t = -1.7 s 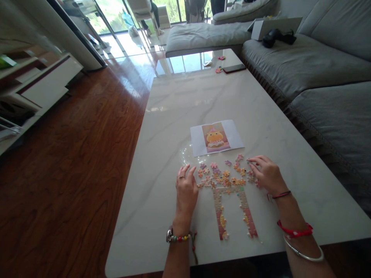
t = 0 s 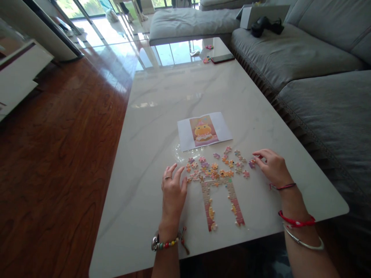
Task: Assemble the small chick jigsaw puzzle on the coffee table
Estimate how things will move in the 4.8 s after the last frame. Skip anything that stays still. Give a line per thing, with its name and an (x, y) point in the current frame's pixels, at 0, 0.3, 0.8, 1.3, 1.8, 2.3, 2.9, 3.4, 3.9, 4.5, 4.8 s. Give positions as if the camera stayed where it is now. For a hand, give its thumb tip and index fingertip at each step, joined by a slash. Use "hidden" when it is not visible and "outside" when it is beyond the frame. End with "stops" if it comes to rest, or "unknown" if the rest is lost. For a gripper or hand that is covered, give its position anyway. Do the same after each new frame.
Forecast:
orange jigsaw piece: hidden hidden hidden hidden (215, 172) (215, 185) (218, 236) (222, 236) (216, 236) (220, 236) (251, 209)
left hand: (184, 177)/(185, 168) (189, 174)/(181, 161) (194, 176)/(184, 159) (195, 176)/(191, 163) (198, 181)/(200, 177) (198, 187)/(200, 182) (199, 214)/(202, 208) (204, 225)/(210, 218) (211, 227)/(215, 223) (211, 227)/(216, 224) (213, 224)/(217, 223)
right hand: (255, 157)/(253, 156) (251, 155)/(252, 143) (233, 162)/(235, 145) (238, 161)/(232, 156) (216, 176)/(218, 176) (216, 188)/(215, 185) (218, 237)/(220, 236) (220, 238)/(223, 238) (217, 238)/(217, 235) (220, 239)/(218, 227) (253, 215)/(249, 204)

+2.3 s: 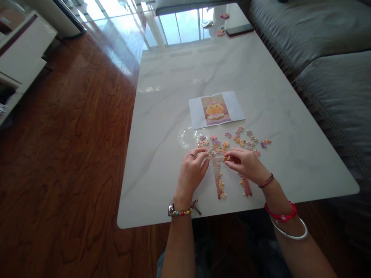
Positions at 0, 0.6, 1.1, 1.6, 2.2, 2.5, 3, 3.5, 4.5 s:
orange jigsaw piece: (225, 159) (226, 202) (229, 203) (224, 203) (228, 202) (260, 182) (265, 167) (269, 139) hidden
left hand: (209, 160)/(211, 156) (209, 183)/(212, 179) (214, 193)/(219, 188) (219, 195)/(223, 192) (220, 195)/(224, 193) (221, 192)/(225, 192) (228, 187)/(233, 180) (214, 155)/(213, 140) (211, 149)/(207, 133)
right hand: (226, 162)/(225, 159) (227, 203)/(228, 202) (228, 204)/(231, 204) (225, 204)/(224, 202) (228, 203)/(226, 195) (261, 186)/(257, 178) (269, 170)/(265, 169) (269, 140)/(268, 138) (261, 134)/(258, 133)

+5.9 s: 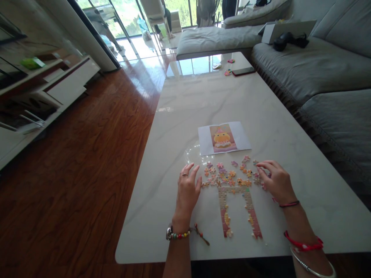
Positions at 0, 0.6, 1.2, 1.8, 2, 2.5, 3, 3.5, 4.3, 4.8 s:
pink jigsaw piece: (246, 159) (246, 159) (246, 159) (246, 159) (246, 159) (246, 159) (246, 159) (246, 159) (244, 161) (239, 169)
right hand: (259, 169)/(256, 167) (261, 169)/(259, 168) (266, 169)/(263, 167) (280, 167)/(276, 164) (280, 167)/(276, 165) (266, 185)/(263, 183) (266, 185)/(265, 185) (264, 183)/(263, 181) (249, 159)/(246, 158) (241, 169)/(239, 163)

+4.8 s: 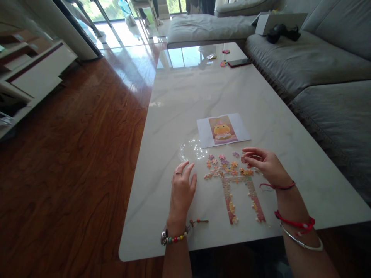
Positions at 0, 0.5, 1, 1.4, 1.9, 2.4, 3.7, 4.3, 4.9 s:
pink jigsaw piece: (244, 158) (240, 211) (243, 223) (236, 224) (235, 230) stops
left hand: (194, 174)/(195, 164) (209, 197)/(211, 185) (221, 205)/(225, 193) (231, 218)/(236, 210) (230, 217)/(236, 215) (230, 216)/(235, 213) (232, 218)/(235, 214) (230, 218)/(235, 206) (230, 224)/(237, 208)
right hand: (245, 158)/(242, 153) (242, 217)/(238, 207) (245, 228)/(242, 219) (238, 228)/(238, 229) (238, 232)/(239, 233) (241, 234)/(236, 233) (240, 233)/(234, 228) (253, 209)/(249, 195) (271, 194)/(268, 183)

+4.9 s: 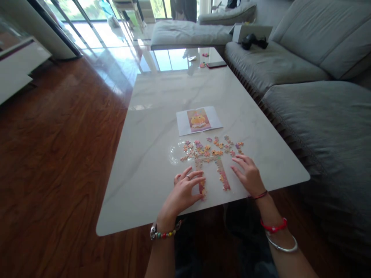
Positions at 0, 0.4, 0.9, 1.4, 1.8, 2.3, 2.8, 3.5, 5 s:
purple jigsaw piece: (238, 146) (238, 144) (234, 148) (238, 155) (232, 158) (215, 173) (207, 203) (205, 201) hidden
left hand: (200, 196)/(206, 182) (189, 164)/(188, 150) (192, 164)/(192, 153) (192, 174)/(194, 166) (189, 176)/(192, 170) (195, 176)/(198, 169) (196, 198)/(203, 189) (201, 198)/(208, 195) (182, 155)/(182, 146)
right hand: (233, 167)/(232, 160) (237, 145)/(238, 144) (235, 152)/(232, 151) (236, 159)/(237, 153) (234, 160)/(230, 157) (219, 174)/(217, 171) (209, 204)/(207, 199) (209, 203)/(206, 198) (199, 148)/(195, 146)

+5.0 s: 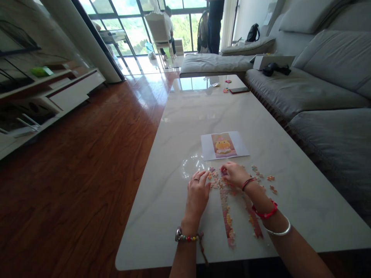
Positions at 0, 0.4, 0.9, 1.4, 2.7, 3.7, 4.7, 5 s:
lavender jigsaw piece: hidden (236, 167) (231, 169) (232, 180) (237, 248) (234, 251) stops
left hand: (208, 183)/(210, 173) (209, 183)/(211, 172) (213, 183)/(215, 174) (220, 184)/(222, 179) (233, 242)/(238, 240) (235, 229)/(239, 224) (212, 176)/(215, 168) (213, 180)/(215, 173)
right hand: (225, 175)/(220, 173) (236, 167)/(233, 164) (232, 170)/(229, 170) (233, 181)/(231, 177) (241, 247)/(240, 252) (262, 210)/(262, 212) (229, 175)/(226, 176) (229, 180)/(226, 176)

